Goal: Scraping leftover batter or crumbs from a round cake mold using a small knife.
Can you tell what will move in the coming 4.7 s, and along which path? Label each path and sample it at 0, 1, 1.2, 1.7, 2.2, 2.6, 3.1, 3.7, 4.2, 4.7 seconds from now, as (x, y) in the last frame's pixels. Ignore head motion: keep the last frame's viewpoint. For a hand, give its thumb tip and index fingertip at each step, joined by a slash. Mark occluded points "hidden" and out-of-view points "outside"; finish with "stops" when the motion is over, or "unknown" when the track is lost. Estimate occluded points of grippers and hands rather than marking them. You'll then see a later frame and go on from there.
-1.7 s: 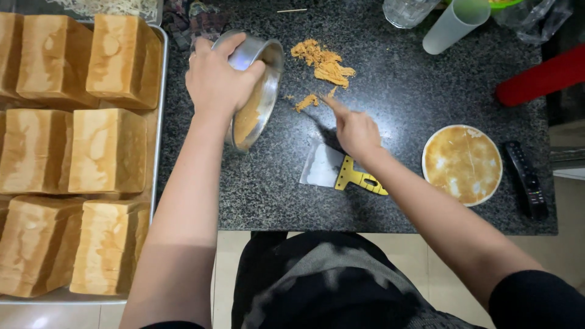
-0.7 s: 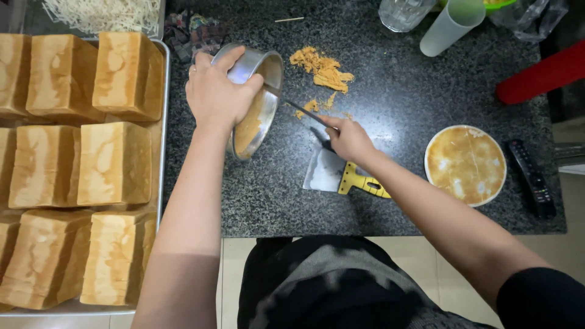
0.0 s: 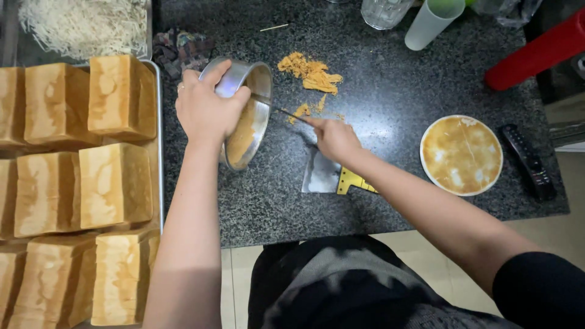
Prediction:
round metal cake mold: (239, 111) (240, 111) (239, 111) (239, 112) (239, 114) (237, 112) (237, 110) (237, 111) (239, 113) (280, 106)
thin knife with dark handle: (294, 117) (295, 110) (294, 133) (308, 126) (311, 123) (309, 121) (309, 125) (309, 114) (315, 135) (382, 136)
left hand: (245, 90)/(228, 65) (245, 89)/(228, 65) (244, 88)/(228, 65) (245, 90)/(228, 66) (246, 95)/(227, 70) (241, 100)/(224, 71) (242, 104)/(223, 74) (243, 106)/(224, 75) (242, 110)/(224, 77) (299, 149)/(319, 129)
right hand: (321, 131)/(306, 121) (315, 129)/(305, 119) (311, 147)/(297, 137) (326, 139)/(310, 127) (323, 133)/(313, 123) (326, 134)/(313, 125) (320, 135)/(311, 124) (318, 128)/(309, 117) (329, 149)/(318, 138) (391, 167)/(389, 153)

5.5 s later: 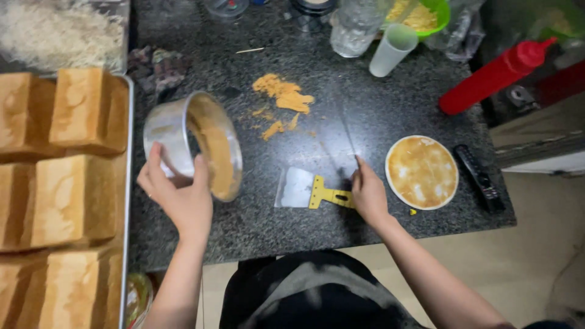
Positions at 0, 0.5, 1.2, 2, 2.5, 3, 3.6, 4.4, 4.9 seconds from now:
round metal cake mold: (193, 144) (209, 146) (209, 138) (217, 136) (228, 132) stops
thin knife with dark handle: (352, 146) (296, 170) (274, 135) (278, 150) (291, 151) (286, 166) (286, 164) (268, 199) (287, 164)
left hand: (206, 157)/(161, 141) (210, 146)/(185, 115) (208, 126)/(198, 98) (221, 128)/(212, 97) (236, 119)/(227, 91) (239, 116)/(230, 90) (233, 125)/(229, 98) (228, 134)/(222, 106) (229, 133)/(225, 104)
right hand: (358, 177)/(356, 159) (311, 179)/(308, 166) (298, 149)/(297, 144) (303, 170)/(292, 151) (311, 171)/(314, 160) (307, 178)/(310, 188) (305, 175)/(308, 187) (281, 208)/(288, 220) (303, 179)/(302, 178)

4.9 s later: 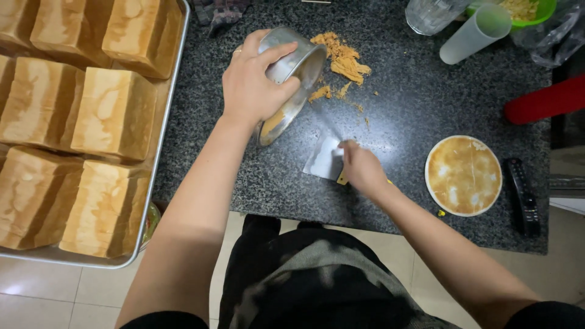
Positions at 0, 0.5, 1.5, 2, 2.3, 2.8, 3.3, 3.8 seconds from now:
round metal cake mold: (287, 82) (291, 76) (295, 74) (297, 72) (293, 74) (277, 83) (291, 38) (315, 58)
thin knife with dark handle: (333, 131) (323, 132) (330, 117) (327, 124) (334, 122) (329, 129) (388, 136) (404, 140)
left hand: (290, 81)/(293, 47) (295, 73)/(298, 39) (301, 69)/(303, 35) (299, 74)/(302, 38) (289, 87)/(293, 47) (277, 120)/(254, 67) (292, 110)/(287, 44) (303, 103)/(333, 80)
right hand: (346, 151)/(344, 149) (338, 149)/(339, 158) (343, 137)/(339, 147) (340, 144)/(338, 153) (348, 143)/(347, 151) (346, 152)/(348, 154) (399, 171)/(396, 163) (410, 174)/(407, 166)

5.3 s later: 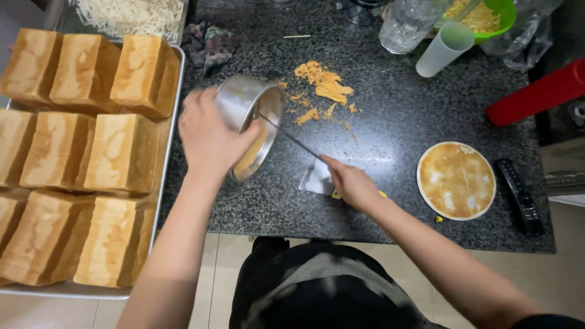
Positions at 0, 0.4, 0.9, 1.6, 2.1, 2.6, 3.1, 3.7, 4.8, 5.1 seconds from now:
round metal cake mold: (249, 122) (249, 120) (248, 111) (248, 111) (251, 110) (253, 108) (251, 107) (255, 104) stops
thin knife with dark handle: (303, 147) (310, 143) (308, 155) (302, 169) (304, 177) (309, 155) (304, 178) (302, 183) (305, 178) (308, 174)
left hand: (259, 127)/(215, 90) (256, 104)/(254, 84) (252, 102)/(249, 86) (253, 103)/(250, 88) (255, 105)/(252, 91) (254, 107)/(252, 92) (253, 107)/(250, 91) (252, 108)/(248, 93) (249, 109)/(247, 96) (251, 111)/(249, 97)
right hand: (333, 172)/(323, 159) (332, 164)/(337, 164) (324, 170)/(329, 177) (319, 183)/(322, 191) (313, 187)/(320, 201) (326, 171)/(319, 172) (317, 189)/(324, 204) (309, 192)/(318, 208) (313, 190)/(321, 204) (317, 181)/(328, 197)

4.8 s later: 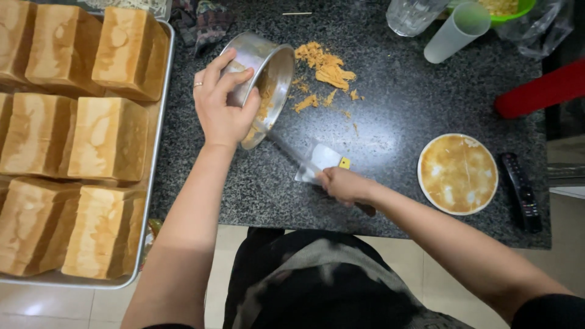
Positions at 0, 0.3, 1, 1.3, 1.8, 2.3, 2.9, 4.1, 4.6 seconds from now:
round metal cake mold: (258, 86) (261, 86) (260, 86) (261, 85) (258, 88) (278, 88) (284, 80) stops
thin knife with dark handle: (309, 164) (313, 161) (315, 171) (310, 171) (317, 153) (333, 118) (321, 139) (323, 136) (340, 115)
left hand: (253, 91)/(251, 77) (256, 94)/(253, 78) (253, 103)/(251, 85) (250, 108)/(248, 90) (250, 109)/(252, 91) (282, 80)/(281, 65) (288, 67)/(290, 49) (283, 69)/(285, 51) (282, 72)/(284, 53)
right hand: (317, 177)/(325, 192) (322, 169)/(333, 185) (321, 177)/(332, 192) (320, 179)/(330, 195) (329, 165)/(339, 181) (350, 142)/(358, 147) (333, 154)/(339, 165) (341, 150)/(345, 161) (357, 132)/(363, 138)

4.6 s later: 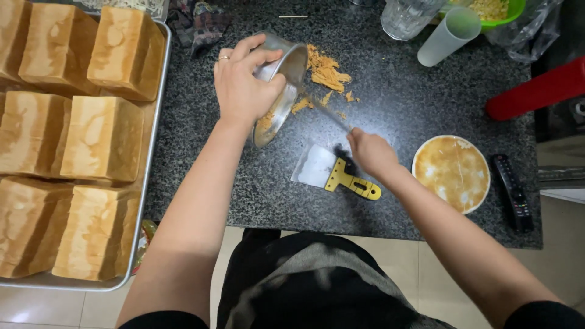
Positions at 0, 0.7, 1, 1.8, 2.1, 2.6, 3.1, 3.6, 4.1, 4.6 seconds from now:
round metal cake mold: (275, 85) (274, 85) (275, 86) (274, 86) (274, 85) (268, 93) (261, 102) (314, 2) (307, 33) (235, 57)
thin knife with dark handle: (334, 119) (325, 146) (323, 146) (308, 147) (310, 135) (315, 150) (329, 144) (394, 126) (399, 132) (390, 136)
left hand: (277, 76)/(279, 57) (276, 74)/(279, 57) (277, 75)/(278, 57) (275, 78)/(277, 59) (275, 76)/(277, 59) (262, 97)/(267, 76) (260, 144)/(220, 91) (304, 72)/outside (300, 73)/(323, 38) (252, 92)/(197, 54)
right hand: (350, 135)/(356, 141) (343, 155)/(347, 156) (342, 155)/(348, 163) (328, 157)/(331, 166) (323, 150)/(330, 160) (323, 159)/(328, 163) (346, 175)/(342, 164) (393, 169)/(393, 163) (395, 174)/(396, 168) (396, 172)/(396, 167)

